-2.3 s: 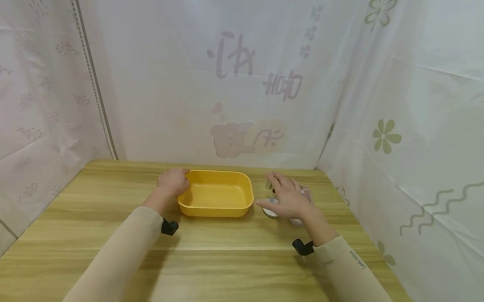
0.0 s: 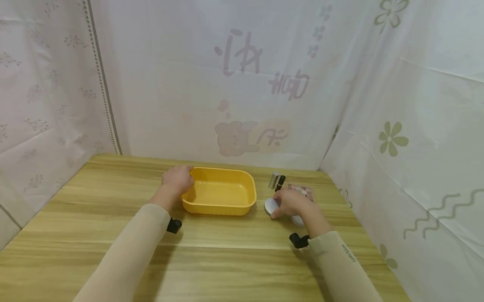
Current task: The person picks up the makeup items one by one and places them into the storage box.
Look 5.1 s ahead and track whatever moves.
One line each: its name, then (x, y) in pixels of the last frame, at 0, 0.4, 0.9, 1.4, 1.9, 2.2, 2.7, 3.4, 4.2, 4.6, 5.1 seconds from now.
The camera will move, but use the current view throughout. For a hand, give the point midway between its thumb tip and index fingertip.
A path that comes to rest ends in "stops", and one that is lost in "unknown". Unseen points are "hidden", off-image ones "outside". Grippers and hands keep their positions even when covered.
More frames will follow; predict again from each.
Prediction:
round silver compact: (274, 206) (274, 207) (271, 201) (269, 181) (264, 176) (258, 175) (243, 177) (232, 184) (228, 191) stops
right hand: (280, 207) (280, 207) (278, 201) (276, 183) (271, 177) (265, 176) (251, 179) (239, 185) (234, 193) stops

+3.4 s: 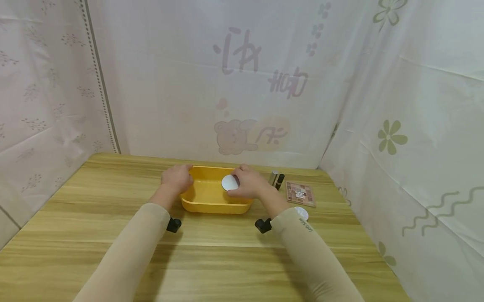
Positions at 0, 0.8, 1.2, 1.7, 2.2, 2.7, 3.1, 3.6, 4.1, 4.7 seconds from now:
round silver compact: (231, 183) (226, 190) stops
right hand: (238, 184) (233, 192) (234, 193) (234, 194) (233, 191) (235, 188) (239, 185) (253, 183) (268, 185) (287, 194)

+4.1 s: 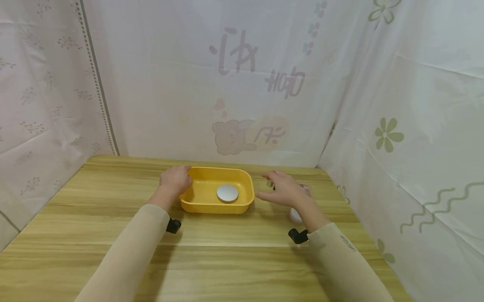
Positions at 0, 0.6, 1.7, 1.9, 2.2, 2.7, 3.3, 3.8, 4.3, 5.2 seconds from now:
small round white patterned case: (298, 215) (298, 215) (298, 212) (298, 213) (299, 213) (298, 212) (293, 208) (281, 198) (265, 186) (243, 179)
right hand: (267, 184) (285, 193) (299, 209) (299, 211) (300, 212) (300, 212) (296, 209) (285, 198) (269, 185) (247, 179)

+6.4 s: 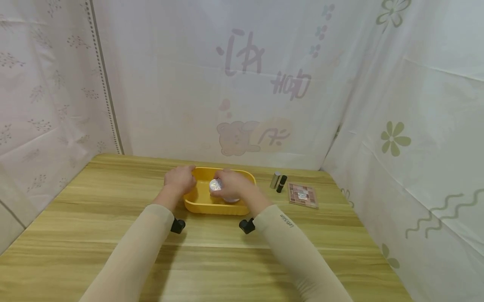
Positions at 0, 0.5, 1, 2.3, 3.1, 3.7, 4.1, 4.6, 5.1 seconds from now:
small round white patterned case: (216, 186) (208, 191) stops
right hand: (222, 187) (214, 191) (212, 193) (213, 190) (236, 176) (268, 167) (286, 170) (290, 179) (287, 185)

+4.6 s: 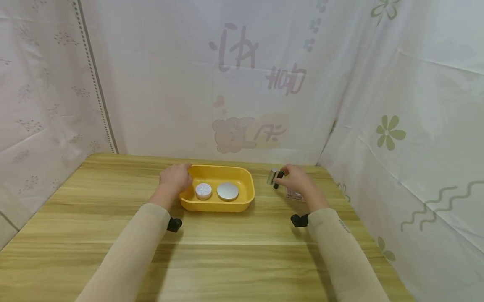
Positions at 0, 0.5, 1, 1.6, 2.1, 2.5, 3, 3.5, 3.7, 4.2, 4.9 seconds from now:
black lipstick: (278, 180) (278, 178) (279, 178) (280, 178) (283, 171) (284, 163) (272, 155) (253, 152) (246, 153) (230, 160) (221, 175)
right hand: (286, 175) (284, 182) (285, 183) (287, 183) (289, 175) (289, 166) (278, 159) (260, 157) (253, 157) (240, 164) (233, 177)

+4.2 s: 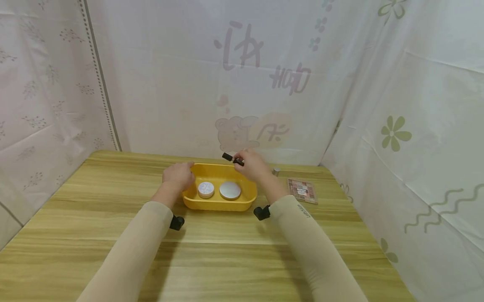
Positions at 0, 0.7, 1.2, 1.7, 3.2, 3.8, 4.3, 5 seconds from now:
black lipstick: (233, 159) (223, 174) (224, 178) stops
right hand: (243, 163) (236, 176) (237, 177) (239, 177) (272, 159) (283, 165) (284, 171) (282, 178)

